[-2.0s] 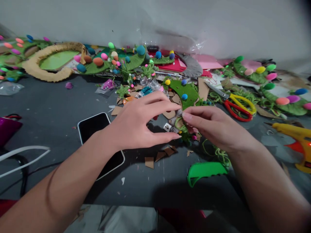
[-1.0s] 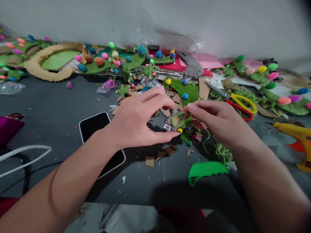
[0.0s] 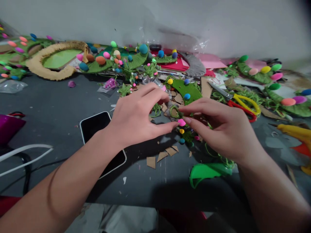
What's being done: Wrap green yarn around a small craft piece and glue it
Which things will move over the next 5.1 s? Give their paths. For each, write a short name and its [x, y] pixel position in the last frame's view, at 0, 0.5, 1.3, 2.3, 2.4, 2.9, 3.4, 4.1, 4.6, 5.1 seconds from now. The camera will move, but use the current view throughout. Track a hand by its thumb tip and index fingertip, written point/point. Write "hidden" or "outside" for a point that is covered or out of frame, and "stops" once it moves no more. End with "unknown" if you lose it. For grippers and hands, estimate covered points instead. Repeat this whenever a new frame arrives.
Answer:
small gray craft piece: [173, 112] [171, 107] [175, 118] [175, 118] [175, 118] [176, 115] [169, 101] [175, 114] [178, 117] [177, 116]
left hand: [176, 121]/[168, 106] [173, 117]/[162, 102] [174, 125]/[174, 111] [174, 126]/[173, 110] [174, 125]/[173, 110] [176, 123]/[173, 108] [170, 110]/[163, 94] [175, 123]/[174, 107] [176, 125]/[177, 110] [177, 125]/[176, 109]
right hand: [186, 120]/[180, 111] [192, 114]/[186, 110] [183, 120]/[181, 121] [191, 122]/[178, 120] [193, 122]/[176, 118] [189, 121]/[184, 94] [184, 121]/[182, 113] [190, 115]/[183, 110] [191, 116]/[189, 105] [195, 117]/[185, 113]

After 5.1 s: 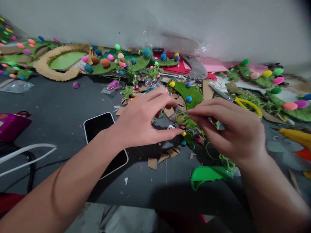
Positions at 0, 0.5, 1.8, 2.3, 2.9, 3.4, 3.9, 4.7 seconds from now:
small gray craft piece: [179, 118] [179, 119] [178, 119] [179, 119] [178, 118] [179, 119] [183, 122] [184, 127]
left hand: [179, 127]/[178, 111] [177, 127]/[178, 112] [178, 126]/[177, 111] [177, 127]/[177, 111] [177, 127]/[178, 112] [177, 126]/[178, 112] [179, 132]/[182, 114] [182, 138]/[178, 121]
right hand: [196, 120]/[187, 116] [191, 120]/[195, 126] [190, 123]/[183, 118] [189, 121]/[182, 118] [189, 120]/[184, 118] [189, 126]/[184, 121] [194, 124]/[183, 112] [188, 130]/[181, 115]

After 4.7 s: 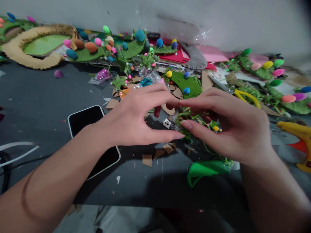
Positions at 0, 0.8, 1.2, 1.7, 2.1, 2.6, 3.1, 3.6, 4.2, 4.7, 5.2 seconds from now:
right hand: [185, 123]/[178, 106] [193, 119]/[181, 115] [196, 122]/[184, 119] [195, 125]/[183, 120] [194, 120]/[187, 119] [198, 115]/[190, 111] [196, 122]/[180, 120] [197, 123]/[183, 121] [195, 124]/[179, 120] [192, 124]/[180, 123] [197, 120]/[177, 121]

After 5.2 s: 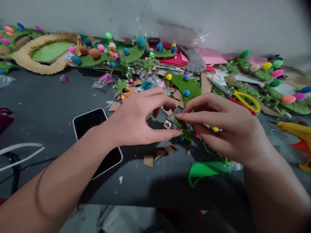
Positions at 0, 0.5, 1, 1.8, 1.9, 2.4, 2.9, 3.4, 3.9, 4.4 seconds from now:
small gray craft piece: [177, 120] [178, 119] [178, 119] [178, 122] [178, 121] [177, 117] [175, 120] [158, 139] [157, 147] [159, 148]
green yarn strand: [206, 148] [205, 148] [196, 123] [205, 148] [199, 126] [203, 131] [205, 131] [181, 146] [177, 145] [163, 149]
left hand: [177, 131]/[177, 111] [178, 132]/[177, 113] [177, 132]/[177, 112] [178, 133]/[179, 115] [179, 133]/[179, 115] [180, 130]/[174, 110] [178, 133]/[175, 112] [165, 151]/[157, 130] [159, 158]/[152, 138] [155, 160]/[157, 148]
right hand: [196, 122]/[177, 123] [191, 122]/[181, 117] [194, 130]/[186, 118] [190, 125]/[182, 125] [191, 128]/[180, 127] [193, 131]/[176, 121] [196, 133]/[178, 124] [175, 150]/[161, 148] [173, 148]/[159, 143] [167, 148]/[160, 148]

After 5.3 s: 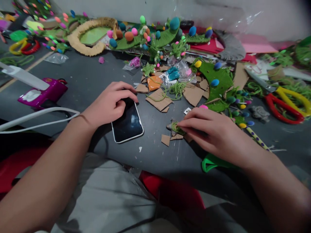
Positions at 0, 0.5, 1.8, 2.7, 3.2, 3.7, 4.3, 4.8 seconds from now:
left hand: [123, 104]/[137, 104] [124, 105]/[136, 104] [162, 130]/[172, 130] [162, 130]/[175, 129] [159, 130]/[175, 129] [160, 131]/[176, 134] [161, 131]/[174, 132] [160, 131]/[173, 131]
right hand: [186, 131]/[179, 129] [186, 129]/[179, 127] [187, 125]/[178, 121] [184, 127]/[182, 128] [183, 128]/[179, 128] [181, 124]/[178, 126] stops

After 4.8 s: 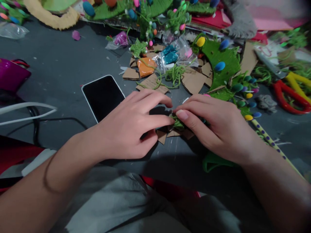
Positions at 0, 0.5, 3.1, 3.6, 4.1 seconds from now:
green yarn strand: [179, 122] [202, 112] [193, 111] [194, 111] [217, 115]
red and yellow scissors: [280, 76] [280, 76] hidden hidden [243, 132]
left hand: [154, 127]/[170, 127] [153, 129]/[172, 125] [150, 133]/[171, 127] stops
right hand: [179, 116]/[177, 122] [260, 191]/[260, 190] unknown

